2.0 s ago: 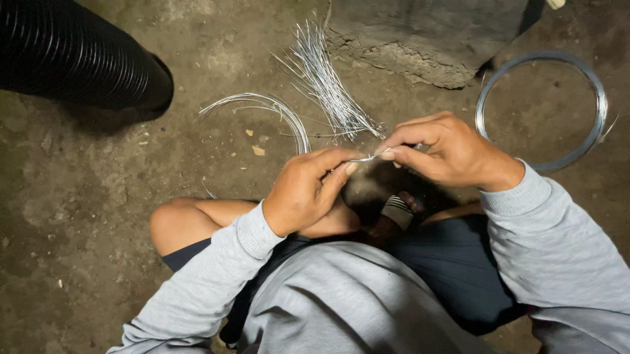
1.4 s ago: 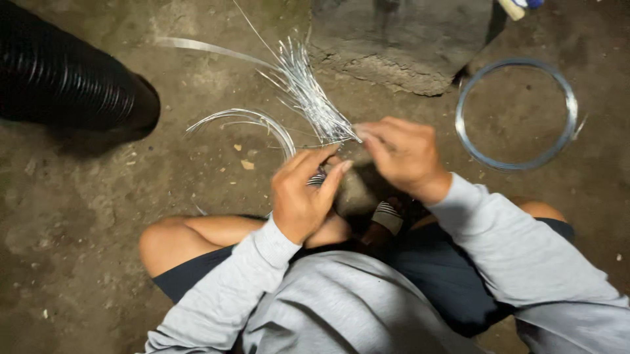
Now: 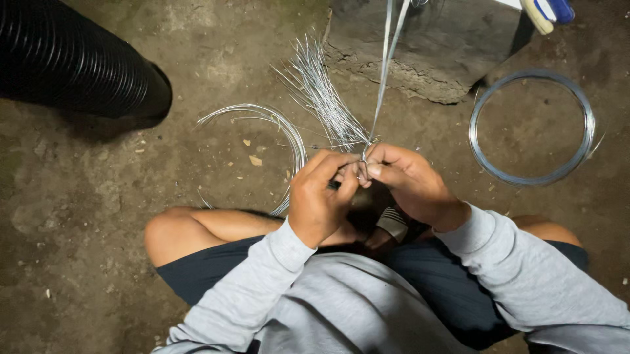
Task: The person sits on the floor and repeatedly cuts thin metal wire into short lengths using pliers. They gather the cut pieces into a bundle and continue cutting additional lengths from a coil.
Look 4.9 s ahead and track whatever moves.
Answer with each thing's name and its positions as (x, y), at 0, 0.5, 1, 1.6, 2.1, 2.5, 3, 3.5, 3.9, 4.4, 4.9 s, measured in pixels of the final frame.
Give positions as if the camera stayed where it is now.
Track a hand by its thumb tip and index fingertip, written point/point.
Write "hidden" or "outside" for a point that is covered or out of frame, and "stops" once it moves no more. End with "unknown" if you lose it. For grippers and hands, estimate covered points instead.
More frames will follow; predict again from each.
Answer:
pliers with blue and cream handles: (546, 13) (546, 13) outside (357, 150) (329, 164) (329, 162) (332, 161) (333, 157) (332, 156) (329, 157) (326, 162)
thin looped wire strands: (379, 103) (380, 98) (368, 87) (336, 76) (344, 90) (347, 87) (347, 87) (350, 84) (349, 115) (352, 87) (357, 91)
left hand: (355, 167)/(356, 156) (354, 162)/(361, 153) (324, 158)/(337, 157) (292, 150)/(306, 153) (300, 154)/(310, 157) (305, 150)/(309, 152) (308, 143)/(313, 142) (313, 148)/(304, 133) (306, 146)/(302, 134) (309, 147)/(304, 131) (309, 147)/(304, 146)
right hand: (373, 167)/(368, 178) (498, 28)/(525, 1) (529, 17)/(546, 0) (382, 168)/(388, 167) (351, 185)/(346, 173) (349, 184)/(350, 176) (349, 182)/(352, 181) (347, 177)/(350, 168) (345, 176)/(345, 165) (342, 180)/(345, 167) (344, 180)/(352, 175)

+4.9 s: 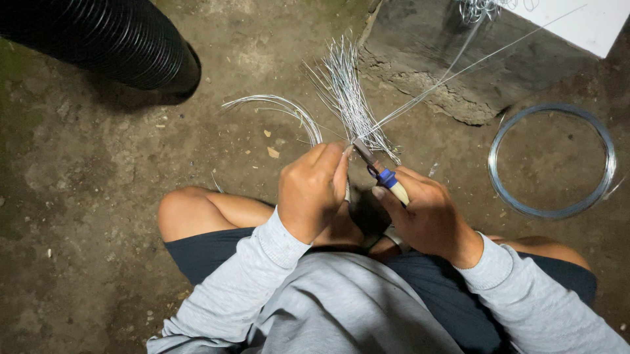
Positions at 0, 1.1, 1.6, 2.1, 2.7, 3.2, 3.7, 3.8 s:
pliers with blue and cream handles: (382, 175) (382, 177) (382, 178) (381, 178) (382, 181) (385, 182) (441, 135) (487, 101)
thin looped wire strands: (406, 106) (397, 99) (394, 93) (388, 93) (382, 92) (376, 89) (356, 81) (361, 83)
left hand: (348, 154)/(344, 152) (345, 149)/(353, 151) (339, 146)/(348, 152) (339, 147)/(349, 154) (341, 152)/(353, 158) (344, 154)/(354, 161) (333, 162)/(353, 150) (337, 156)/(357, 147)
right hand: (377, 192)/(385, 188) (375, 192)/(376, 183) (373, 193)/(376, 189) (374, 191)/(375, 182) (372, 193)/(371, 186) (376, 193)/(377, 189) (429, 147)/(436, 135) (471, 116)/(486, 119)

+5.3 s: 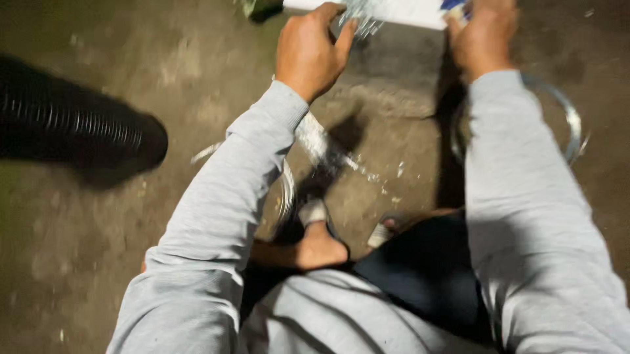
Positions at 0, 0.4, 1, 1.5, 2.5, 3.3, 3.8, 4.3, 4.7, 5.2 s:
thin looped wire strands: hidden hidden hidden hidden hidden (298, 161) (341, 125) (346, 136) (343, 134) (319, 139)
left hand: (348, 27)/(337, 17) (264, 175)/(258, 172) (322, 241)/(301, 232) (286, 217)/(276, 208) (288, 199)/(284, 193) (298, 166)/(301, 158) (326, 151)/(329, 145) (379, 174)/(384, 163) (372, 170)/(374, 163) (356, 161)/(357, 158)

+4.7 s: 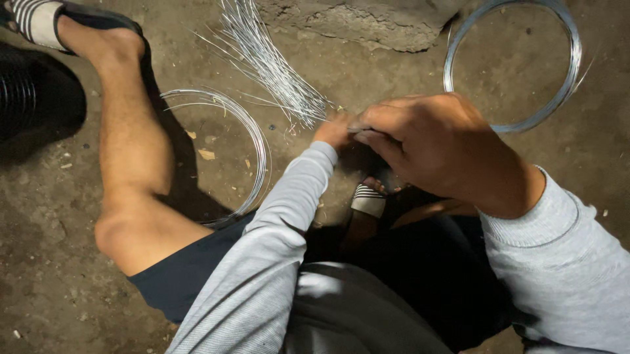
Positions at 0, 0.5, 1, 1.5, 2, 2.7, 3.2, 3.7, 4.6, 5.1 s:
thin looped wire strands: (330, 122) (292, 131) (329, 112) (253, 67) (210, 188) (223, 159) (262, 126) (276, 108) (265, 110) (269, 112)
left hand: (350, 133)/(352, 124) (332, 126)/(333, 121) (372, 175)/(374, 162) (193, 185)/(201, 148) (165, 180)/(174, 148) (205, 192)/(215, 168) (238, 171)/(274, 157) (228, 177)/(266, 169) (236, 138)/(261, 143) (241, 138)/(265, 141)
right hand: (357, 139)/(359, 128) (353, 147)/(356, 138) (343, 108)/(339, 91) (263, 136)/(270, 112) (243, 206)/(228, 187) (242, 168)/(230, 129) (268, 109)/(263, 106) outside unknown

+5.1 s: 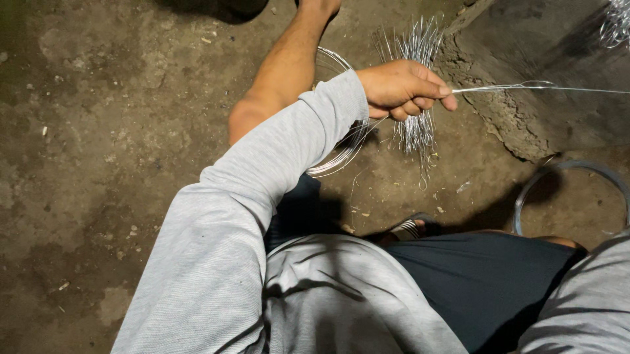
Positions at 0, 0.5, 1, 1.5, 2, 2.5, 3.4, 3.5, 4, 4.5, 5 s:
thin looped wire strands: (482, 88) (386, 91) (406, 92) (406, 97) (403, 77) (413, 69) (490, 94) (490, 94) (476, 105) (470, 126) (469, 127)
left hand: (444, 91)/(450, 107) outside outside outside/(457, 3) outside outside (449, 114)/(461, 99) (448, 117)/(460, 101) (442, 115)/(451, 103) (447, 129)/(455, 119) (445, 131)/(456, 117)

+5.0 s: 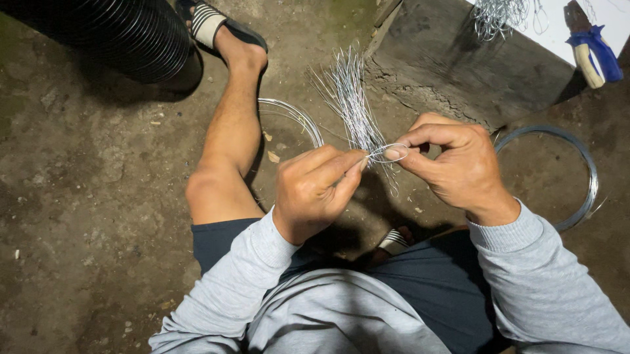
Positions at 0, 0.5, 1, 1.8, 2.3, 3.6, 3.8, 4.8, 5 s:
thin looped wire strands: (382, 153) (381, 149) (362, 153) (361, 155) (371, 154) (364, 157) stops
left hand: (360, 165)/(363, 152) (358, 161)/(362, 150) (357, 151)/(359, 138) (351, 157)/(353, 150) (359, 165)/(364, 155) (352, 161)/(355, 154) (348, 151)/(351, 144) (346, 153)/(350, 145) (348, 167)/(353, 157)
right hand: (391, 155)/(395, 146) (387, 153)/(389, 145) (370, 170)/(366, 158) (373, 167)/(364, 162) (387, 157)/(387, 152) (372, 167)/(363, 166) (372, 177)/(366, 174) (370, 177)/(365, 176) (380, 171)/(379, 169)

